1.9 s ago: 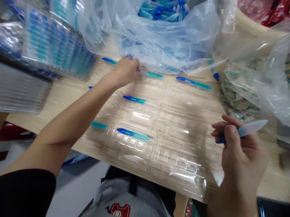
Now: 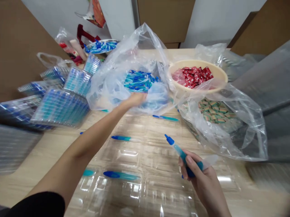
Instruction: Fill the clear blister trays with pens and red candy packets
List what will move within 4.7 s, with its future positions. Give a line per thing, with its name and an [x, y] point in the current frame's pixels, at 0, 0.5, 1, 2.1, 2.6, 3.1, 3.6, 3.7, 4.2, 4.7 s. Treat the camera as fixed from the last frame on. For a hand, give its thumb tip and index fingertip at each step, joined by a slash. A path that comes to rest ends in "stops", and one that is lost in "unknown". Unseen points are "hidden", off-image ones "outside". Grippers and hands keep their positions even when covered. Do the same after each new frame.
blue and teal pen with frosted end: [200, 166] [199, 164] [199, 164] [199, 163] [205, 167] [221, 195] [229, 211] [226, 212] outside outside
blue and teal pen: [179, 151] [179, 150] [179, 151] [177, 149] [181, 150] [186, 162] [186, 168] [184, 168] [203, 176] [186, 174]
blue pen cap: hidden hidden hidden hidden [137, 78] [162, 149] [160, 155] [159, 155] [157, 158] [159, 154]
left hand: [145, 95]/[147, 95] [138, 91]/[136, 89] [141, 89]/[139, 88] [140, 87]/[140, 88] [140, 80]/[140, 78] [160, 146]/[156, 140] [160, 154]/[156, 150] [159, 151]/[154, 149] [162, 145]/[154, 150] [158, 149]/[153, 146]
right hand: [186, 155]/[178, 151] [185, 154]/[178, 150] [184, 155]/[177, 152] [184, 153]/[177, 151] [189, 156]/[181, 150] [192, 171]/[190, 160] [191, 175]/[197, 170] [191, 177]/[194, 171] [204, 184]/[202, 176] [198, 183]/[193, 172]

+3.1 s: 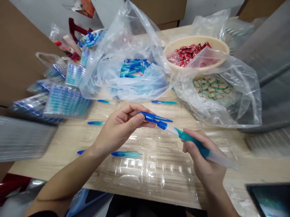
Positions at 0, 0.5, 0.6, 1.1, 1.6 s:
blue and teal pen with frosted end: [208, 155] [213, 163] [210, 164] [221, 168] [208, 167]
blue and teal pen: [179, 133] [178, 136] [176, 137] [192, 140] [177, 141]
blue pen cap: [152, 118] [151, 124] [151, 124] [148, 126] [150, 124]
left hand: [148, 113]/[146, 112] [150, 122]/[148, 122] [148, 119]/[147, 121] [150, 112]/[147, 122] [147, 117]/[146, 119]
right hand: [185, 140]/[182, 130] [184, 144]/[185, 134] [184, 145]/[183, 136] [194, 147]/[191, 140] [189, 148]/[182, 137]

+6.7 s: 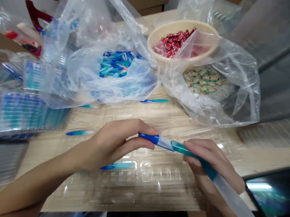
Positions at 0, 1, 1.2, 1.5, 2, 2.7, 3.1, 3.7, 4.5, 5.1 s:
blue and teal pen with frosted end: [215, 177] [189, 178] [186, 178] [182, 178] [166, 165] [199, 136] [177, 140] [159, 153] [167, 171] [161, 168]
blue and teal pen: [172, 145] [155, 149] [154, 149] [151, 154] [147, 154] [155, 127] stops
blue pen cap: [150, 139] [141, 142] [141, 142] [135, 150] hidden hidden hidden hidden hidden hidden
left hand: [151, 143]/[161, 136] [143, 140]/[145, 143] [140, 140]/[148, 139] [133, 153]/[144, 146] [138, 158]/[146, 154] [150, 127]/[149, 125] [160, 152]/[162, 147] [159, 158]/[163, 153] [172, 191]/[169, 168] [115, 72]/[120, 74]
right hand: [184, 156]/[181, 144] [170, 161]/[161, 150] [168, 157]/[159, 147] [162, 160]/[154, 149] [153, 163]/[146, 145] [185, 129]/[183, 119] [169, 135]/[161, 128] [164, 138]/[163, 133] [176, 132]/[174, 129] [182, 131]/[178, 127]

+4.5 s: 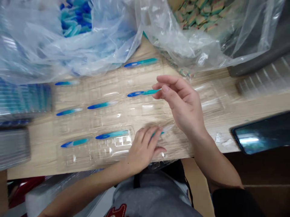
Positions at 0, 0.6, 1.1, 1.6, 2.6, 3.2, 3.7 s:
blue and teal pen with frosted end: [161, 132] [153, 130] stops
blue and teal pen with frosted end: hidden hidden hidden hidden [96, 91] [82, 82] [95, 74]
blue and teal pen: hidden hidden hidden outside [153, 94] [151, 101] [163, 93]
left hand: [166, 147]/[162, 129] [83, 27]/[91, 31] [94, 36]/[79, 30] outside [87, 49]/[122, 48] [133, 104]/[140, 99] [101, 80]/[106, 77]
right hand: [160, 84]/[158, 81] [168, 82]/[164, 79] [163, 90]/[157, 90] [159, 87]/[155, 86] [146, 102]/[147, 104] [142, 106]/[144, 102] [150, 95]/[150, 90]

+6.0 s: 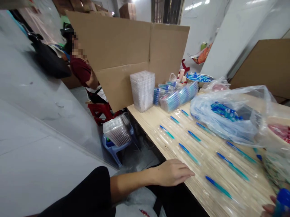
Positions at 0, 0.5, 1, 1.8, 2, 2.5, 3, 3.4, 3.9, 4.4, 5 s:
blue and teal pen: hidden hidden [263, 214] outside outside outside outside outside stops
left hand: [190, 178]/[193, 175] [184, 172]/[188, 170] [179, 191]/[186, 192] [183, 213]/[180, 214] [189, 211]/[186, 209] outside [183, 194]/[186, 198] [181, 184]/[184, 171] [180, 179]/[185, 169] [169, 155]/[170, 144] [170, 156]/[197, 178]

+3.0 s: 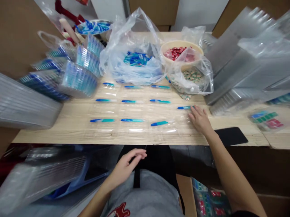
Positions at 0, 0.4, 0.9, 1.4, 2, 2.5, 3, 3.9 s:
left hand: [140, 155]/[146, 152] [141, 145]/[138, 133] [138, 143]/[137, 133] [120, 135]/[114, 125] [103, 148]/[138, 138] [145, 173]/[150, 159] [127, 160]/[129, 160] [136, 171]/[140, 168]
right hand: [190, 114]/[190, 107] [164, 135]/[164, 121] [160, 132]/[165, 119] [154, 140]/[153, 129] [135, 152]/[136, 137] [164, 178]/[156, 138] [157, 162]/[156, 151] [117, 192]/[109, 181]

